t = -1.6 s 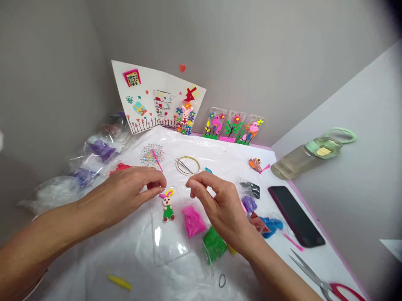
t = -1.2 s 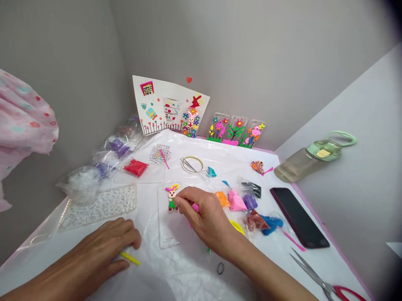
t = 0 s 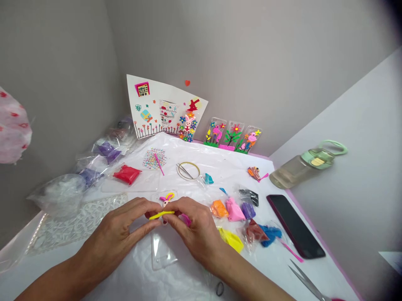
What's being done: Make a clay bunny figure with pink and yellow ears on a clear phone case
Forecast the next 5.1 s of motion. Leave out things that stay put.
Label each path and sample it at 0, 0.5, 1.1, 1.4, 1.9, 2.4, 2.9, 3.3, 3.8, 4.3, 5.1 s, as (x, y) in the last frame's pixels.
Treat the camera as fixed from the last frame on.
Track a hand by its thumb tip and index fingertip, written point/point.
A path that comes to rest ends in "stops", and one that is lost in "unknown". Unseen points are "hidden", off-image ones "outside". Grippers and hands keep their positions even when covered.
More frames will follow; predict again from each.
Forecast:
yellow clay strip: (161, 214) (162, 214) (156, 199) (161, 190) (162, 187) (160, 184) (160, 185) (159, 186) (161, 191) stops
left hand: (158, 220)/(163, 212) (157, 217)/(160, 215) (153, 201)/(157, 198) (157, 187)/(161, 188) (162, 186)/(164, 190) (164, 187)/(164, 190) (163, 188)/(165, 187) (163, 188)/(165, 190) (166, 191)/(165, 195) (165, 191)/(166, 194) (161, 189)/(163, 192)
right hand: (163, 218)/(159, 214) (162, 218)/(159, 215) (172, 199)/(170, 201) (173, 190)/(169, 193) (167, 193)/(165, 193) (165, 192)/(165, 193) (166, 192)/(165, 192) (168, 190)/(167, 195) (170, 194)/(169, 196) (167, 196)/(168, 196) (166, 198)/(167, 196)

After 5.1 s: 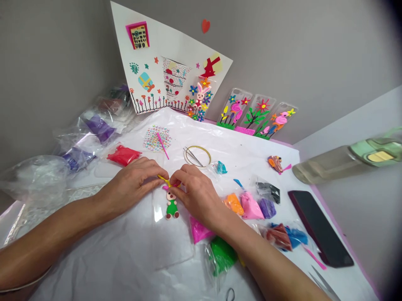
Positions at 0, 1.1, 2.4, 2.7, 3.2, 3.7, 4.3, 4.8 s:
yellow clay strip: (165, 180) (166, 181) (163, 184) (163, 183) (164, 157) hidden hidden hidden
clear phone case with clay bunny: (173, 222) (173, 222) (173, 222) (173, 222) (168, 202) hidden hidden hidden
left hand: (164, 178)/(167, 181) (166, 185)/(171, 180) (161, 185)/(163, 179) (150, 195)/(154, 181) (156, 174)/(151, 155) (94, 194)/(98, 137) unknown
right hand: (170, 188)/(171, 187) (179, 180)/(172, 182) (192, 186)/(191, 190) (193, 186)/(191, 192) (181, 178)/(180, 172) unknown

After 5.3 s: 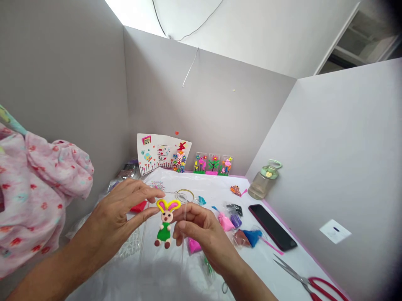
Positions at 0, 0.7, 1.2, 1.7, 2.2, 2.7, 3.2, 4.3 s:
yellow clay strip: (160, 201) (157, 206) (157, 204) (159, 204) (158, 204) (157, 206) (159, 206) (158, 210)
clear phone case with clay bunny: (163, 248) (161, 254) (162, 254) (162, 253) (162, 250) (162, 252) (163, 252) (170, 256)
left hand: (158, 208)/(163, 198) (159, 210)/(164, 207) (161, 211)/(164, 205) (159, 211)/(163, 201) (164, 204)/(166, 184) (168, 204)/(169, 187) (165, 207)/(169, 205) (159, 216)/(168, 215)

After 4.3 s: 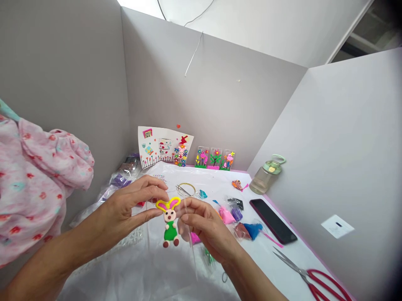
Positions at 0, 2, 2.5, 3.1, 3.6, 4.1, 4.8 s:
yellow clay strip: (160, 202) hidden (166, 230) (169, 235) (170, 235) (170, 238) (169, 238)
clear phone case with clay bunny: (171, 247) hidden (171, 261) (173, 267) (174, 268) (170, 272) (169, 272)
pink plastic sculpting tool: (272, 239) (272, 239) (270, 236) (237, 222) (187, 243) (185, 249) (180, 253)

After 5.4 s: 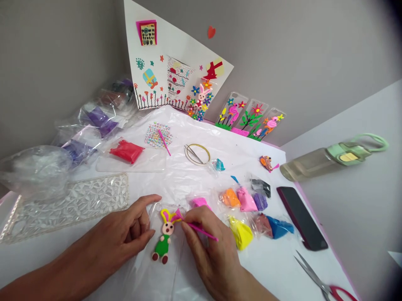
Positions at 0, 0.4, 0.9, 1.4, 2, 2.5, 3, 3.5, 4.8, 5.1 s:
clear phone case with clay bunny: (160, 259) (158, 260) (146, 257) (146, 254) (143, 259) stops
pink plastic sculpting tool: (196, 228) (205, 209) (197, 219) (212, 223) outside stops
right hand: (187, 225)/(181, 228) (201, 210)/(193, 214) (198, 220)/(191, 227) (207, 230)/(199, 239) (173, 241)/(178, 234) (173, 235)/(174, 232) (174, 232)/(175, 235) (173, 235)/(176, 230) (180, 238)/(175, 231) (189, 252)/(174, 234)

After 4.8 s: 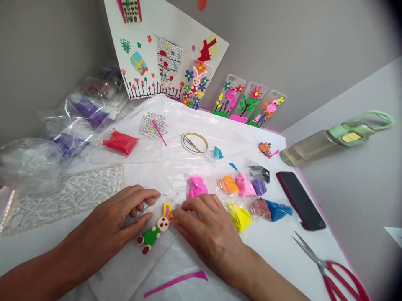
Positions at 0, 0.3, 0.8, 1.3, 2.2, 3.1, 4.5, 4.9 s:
yellow clay strip: (166, 206) (167, 205) (163, 208) (162, 212) (164, 217) (164, 219) (164, 223) (163, 223)
clear phone case with clay bunny: (144, 245) (143, 245) (139, 252) (138, 255) (134, 260) (132, 263) stops
pink plastic sculpting tool: (176, 282) (176, 282) (168, 279) (210, 245) (203, 233) (202, 252) (196, 269) (199, 242)
left hand: (152, 214)/(159, 199) (153, 212)/(159, 199) (151, 212)/(157, 200) (154, 213)/(156, 220) (156, 216)/(158, 221) (155, 219)/(157, 222) (156, 223)/(157, 226) (157, 224)/(157, 228)
right hand: (178, 224)/(173, 218) (188, 236)/(173, 220) (173, 274)/(184, 287) (199, 249)/(193, 261) (200, 236)/(191, 240) (205, 253)/(185, 256) (190, 264)/(170, 261) (194, 245)/(181, 249)

